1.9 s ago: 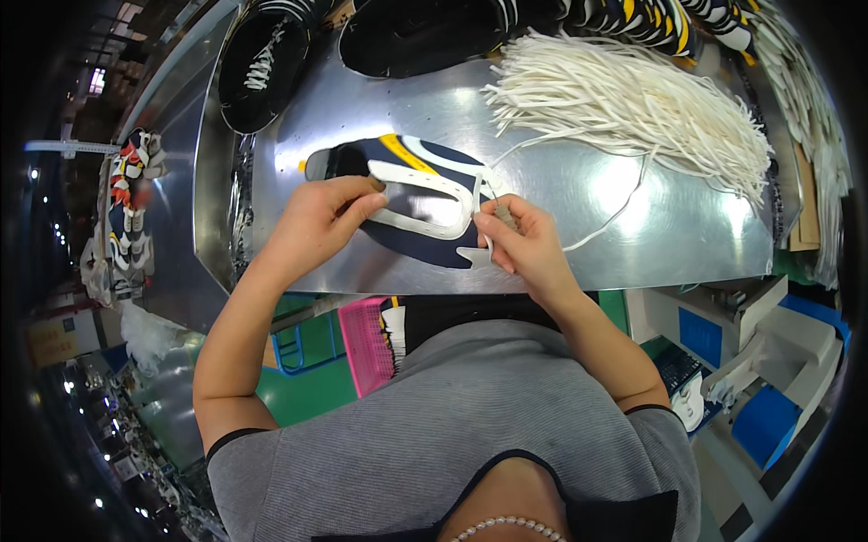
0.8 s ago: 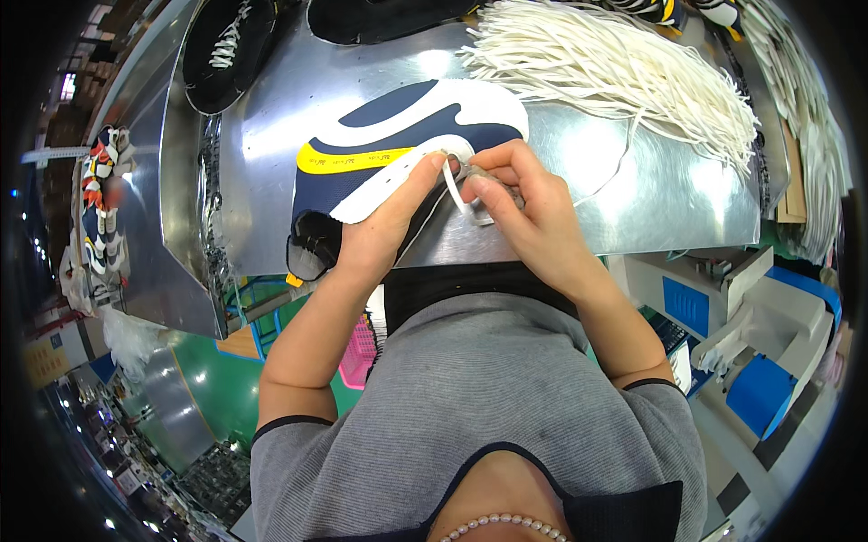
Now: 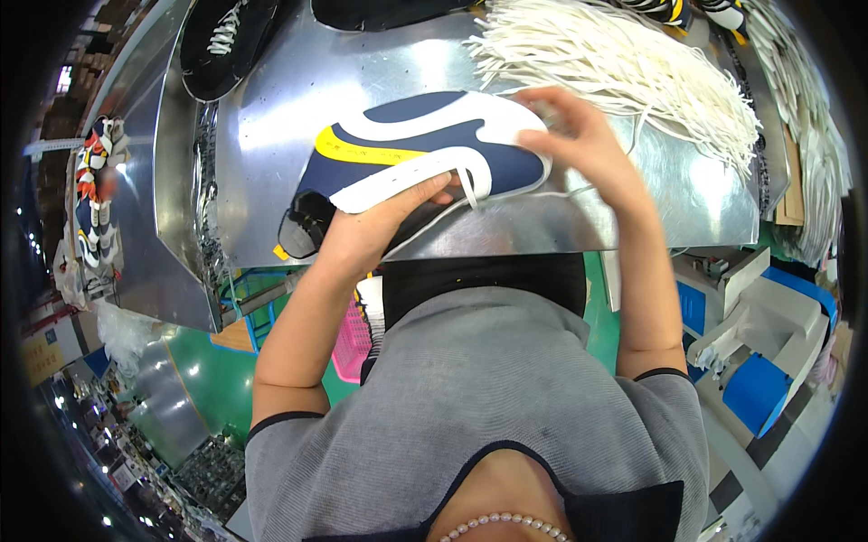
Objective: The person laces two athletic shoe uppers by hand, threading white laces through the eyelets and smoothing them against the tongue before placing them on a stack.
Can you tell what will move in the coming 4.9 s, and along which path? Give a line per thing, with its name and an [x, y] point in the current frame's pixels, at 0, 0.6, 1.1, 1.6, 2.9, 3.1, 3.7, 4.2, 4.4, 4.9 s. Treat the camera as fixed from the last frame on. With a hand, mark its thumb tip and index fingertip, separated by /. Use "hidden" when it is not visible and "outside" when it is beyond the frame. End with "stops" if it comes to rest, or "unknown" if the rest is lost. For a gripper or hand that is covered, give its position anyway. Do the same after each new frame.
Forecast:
navy, white and yellow shoe upper: [418, 163] [396, 163] [377, 68] [386, 20] [417, 101] [425, 148] [434, 148] stops
white shoelace: [472, 194] [478, 159] [428, 96] [462, 138] [531, 196] [518, 193] [491, 150] [479, 152] [481, 144] [479, 143]
lacing awl: [545, 115] [515, 140] [492, 127] [580, 219] [600, 284] [556, 165] [527, 121] [527, 120] [523, 183] [513, 181]
left hand: [438, 179]/[445, 170] [417, 198]/[408, 180] [377, 150]/[375, 132] [375, 98]/[355, 84] [429, 135]/[424, 108] [438, 170]/[434, 151] [445, 152]/[449, 138] [473, 155]/[455, 156] stops
right hand: [515, 138]/[522, 103] [480, 139]/[492, 136] [458, 137]/[469, 110] [556, 227]/[555, 200] [571, 291]/[574, 278] [514, 175]/[514, 160] [487, 123]/[481, 120] [503, 124]/[514, 109] [509, 183]/[516, 175] [500, 180]/[509, 175]

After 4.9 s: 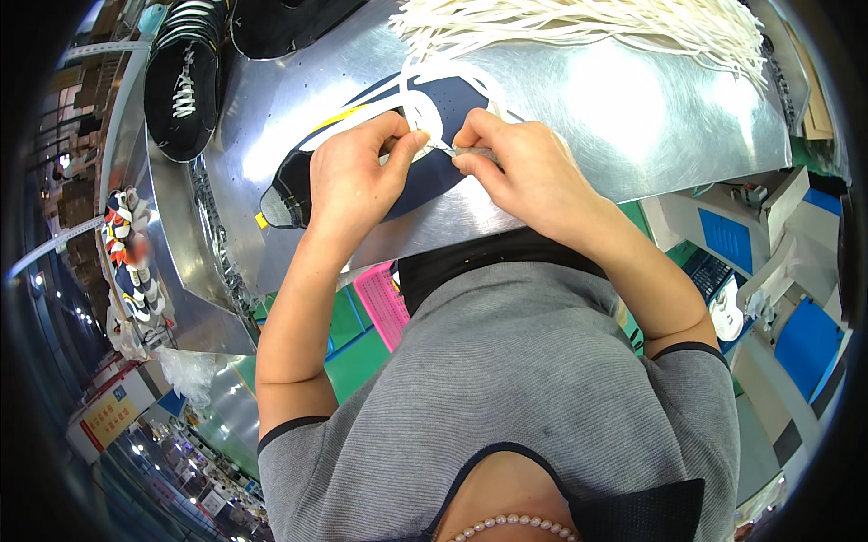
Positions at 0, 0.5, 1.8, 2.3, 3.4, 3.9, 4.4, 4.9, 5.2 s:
navy, white and yellow shoe upper: [380, 146] [378, 161] [360, 159] [395, 157] [397, 114] [411, 123] [411, 123] [411, 127] [413, 133]
white shoelace: [427, 125] [439, 125] [467, 200] [307, 168] [482, 187] [445, 132] [465, 156] [460, 125] [458, 133]
lacing awl: [475, 154] [478, 157] [519, 80] [555, 83] [566, 65] [487, 105] [616, 62] [498, 77] [480, 92]
left hand: [420, 140]/[406, 144] [411, 174]/[421, 149] [420, 145]/[422, 139] [168, 240]/[169, 241] [458, 212]/[457, 208] [398, 135]/[402, 135] [432, 169]/[426, 160] [405, 142]/[395, 128] [429, 85]/[426, 98]
right hand: [459, 158]/[470, 148] [467, 169]/[476, 142] [475, 101]/[497, 79] [517, 102]/[532, 86] [524, 67]/[519, 75] [469, 109]/[494, 107] [576, 54]/[553, 46] [462, 85]/[460, 71] [451, 110]/[468, 74]

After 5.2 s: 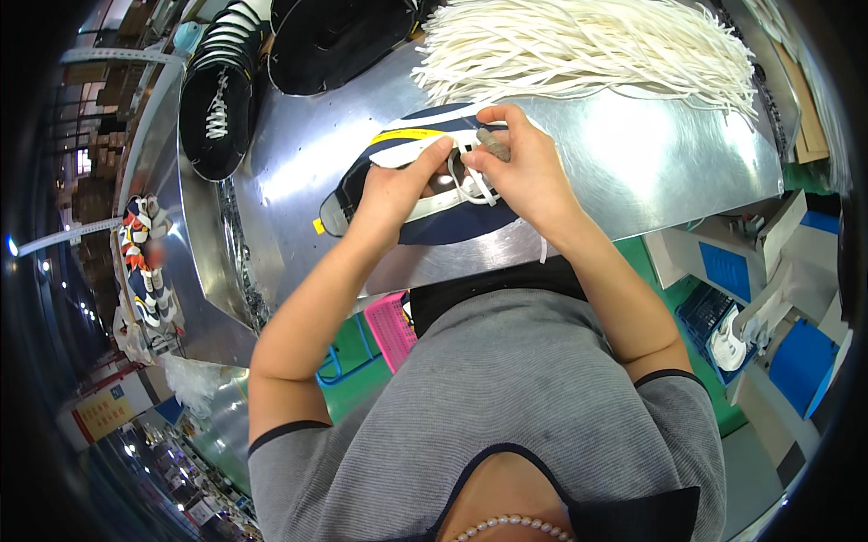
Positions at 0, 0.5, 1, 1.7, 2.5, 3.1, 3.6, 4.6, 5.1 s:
navy, white and yellow shoe upper: [431, 176] [431, 175] [437, 175] [439, 178] [442, 188] [441, 179] [437, 181] [431, 205] [426, 209]
white shoelace: [471, 179] [476, 181] [458, 183] [491, 179] [475, 164] [473, 164] [471, 165] [479, 196] [466, 210]
lacing awl: [491, 142] [500, 156] hidden hidden hidden [502, 209] [495, 188] [476, 139] [479, 173]
left hand: [447, 137]/[444, 145] [451, 158]/[439, 142] [444, 170]/[448, 168] [462, 169]/[452, 150] [437, 224]/[432, 221] [454, 202]/[426, 175] [459, 217]/[449, 204] [457, 235]/[423, 190] [446, 196]/[416, 177]
right hand: [465, 158]/[481, 125] [479, 159]/[490, 143] [476, 171]/[481, 146] [473, 122]/[476, 109] [474, 109]/[482, 90] [494, 214]/[500, 200] [461, 205]/[469, 184] [446, 160]/[443, 143] [462, 183]/[467, 158]

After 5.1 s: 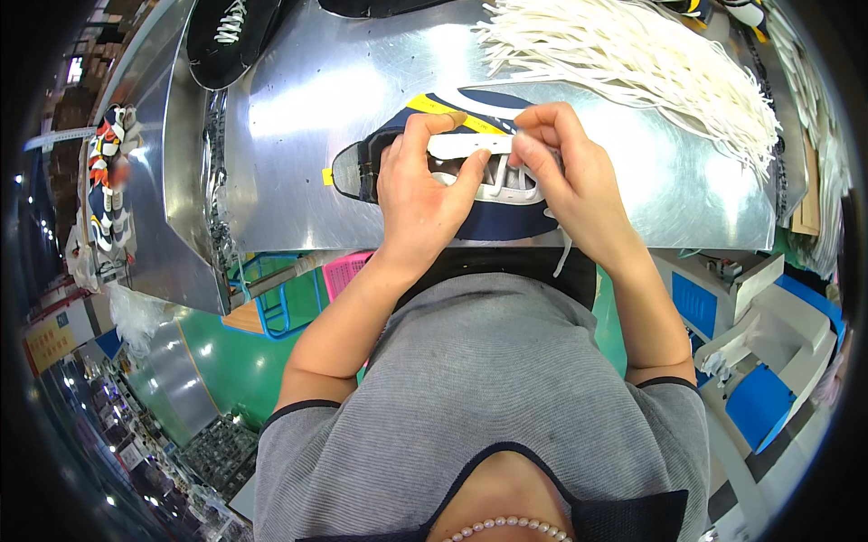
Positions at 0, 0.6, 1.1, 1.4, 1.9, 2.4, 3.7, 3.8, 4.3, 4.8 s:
navy, white and yellow shoe upper: [454, 165] [456, 166] [469, 143] [461, 122] [450, 87] [470, 140] [464, 136] [466, 135] [467, 136] [467, 143]
white shoelace: [505, 176] [492, 181] [518, 141] [515, 148] [503, 116] [516, 172] [527, 145] [529, 145] [526, 144] [529, 181]
lacing awl: [532, 142] [555, 159] [571, 172] [538, 291] [585, 197] [533, 270] [551, 188] [552, 188] [524, 171] [580, 175]
left hand: [481, 157]/[454, 129] [472, 165]/[461, 128] [453, 152]/[435, 104] [479, 148]/[464, 134] [462, 127]/[451, 116] [480, 161]/[489, 135] [499, 160]/[477, 143] [500, 159]/[478, 143] [499, 180]/[484, 161] [487, 186]/[487, 176]
right hand: [513, 147]/[522, 123] [493, 156]/[509, 133] [553, 172]/[568, 157] [537, 279]/[534, 264] [561, 197]/[548, 186] [507, 284]/[504, 270] [535, 187]/[548, 181] [534, 183]/[546, 180] [518, 164]/[528, 160] [560, 186]/[559, 164]

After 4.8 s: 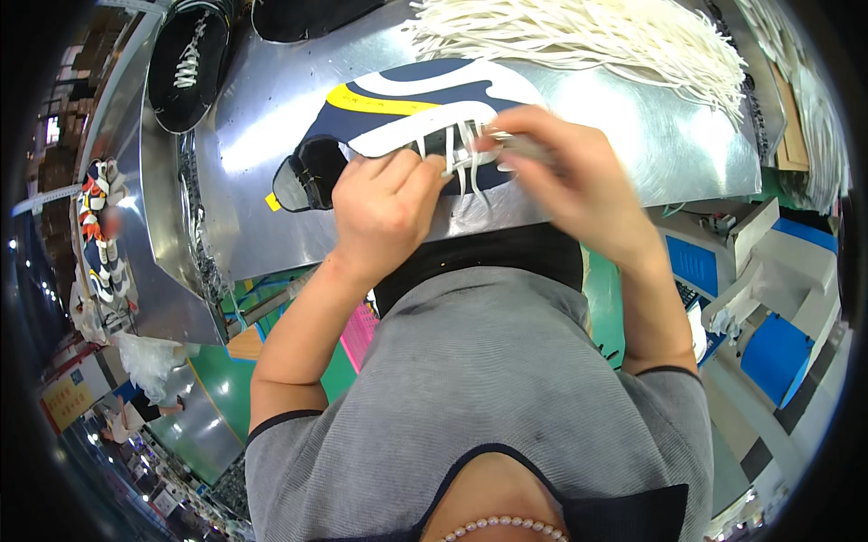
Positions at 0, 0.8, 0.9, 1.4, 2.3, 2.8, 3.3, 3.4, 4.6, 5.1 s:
navy, white and yellow shoe upper: [411, 138] [427, 155] [422, 155] [408, 160] [411, 163] [420, 164] [422, 160] [422, 162] [432, 164] [445, 147]
white shoelace: [468, 163] [491, 144] [470, 150] [460, 164] [460, 177] [465, 173] [463, 173] [452, 175] [465, 154] [478, 146]
lacing awl: [522, 146] [555, 86] [560, 76] [466, 110] [498, 127] [516, 138] hidden hidden [490, 171] [553, 210]
left hand: [439, 177]/[435, 167] [445, 190]/[444, 173] [445, 189]/[443, 163] [437, 138]/[401, 110] [423, 155]/[407, 113] [429, 156]/[408, 107] [431, 160]/[423, 116] [428, 164]/[423, 120] [445, 136]/[435, 106] [433, 166]/[411, 119]
right hand: [504, 161]/[498, 139] outside [526, 83]/[513, 61] [441, 126]/[443, 117] [481, 135]/[485, 122] [485, 135]/[491, 130] [466, 155]/[477, 137] [454, 156]/[466, 132] [474, 179]/[464, 161] [509, 205]/[500, 194]

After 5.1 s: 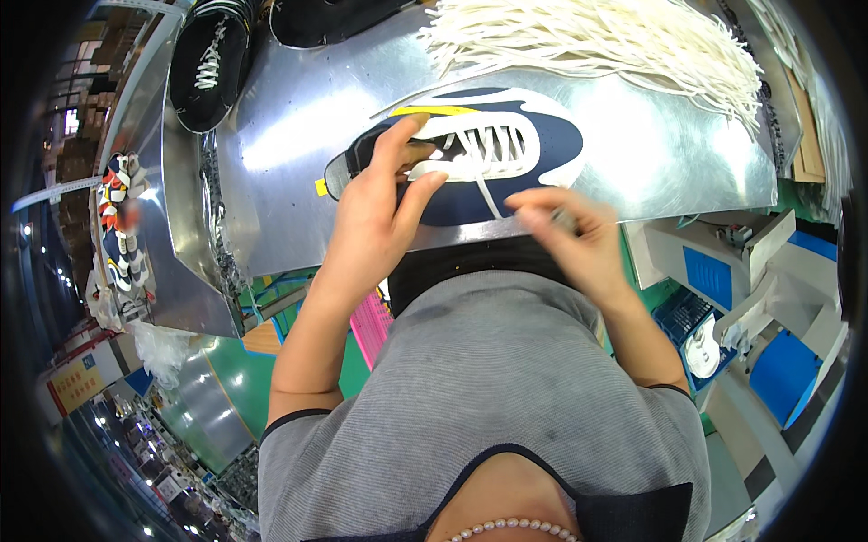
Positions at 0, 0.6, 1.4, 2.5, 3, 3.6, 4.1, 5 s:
navy, white and yellow shoe upper: [454, 156] [451, 162] [457, 155] [467, 178] [460, 184] [457, 188] [467, 190] [471, 187]
white shoelace: [486, 156] [478, 156] [493, 149] [505, 179] [496, 194] [492, 190] [506, 195] [514, 189]
lacing awl: [560, 220] [525, 151] [509, 196] [538, 116] [537, 165] [543, 176] [570, 197] [586, 197]
left hand: [442, 175]/[421, 128] [455, 188]/[445, 167] [468, 193]/[453, 173] [472, 225]/[461, 193] [455, 164]/[441, 127] [461, 159]/[449, 129] [470, 158]/[460, 127] [487, 160]/[469, 114]
right hand: [517, 214]/[508, 202] [487, 151]/[489, 155] [502, 196]/[515, 194] [492, 127]/[492, 132] [506, 170]/[512, 154] [524, 184]/[526, 174] [543, 202]/[544, 196] [565, 195]/[568, 188]

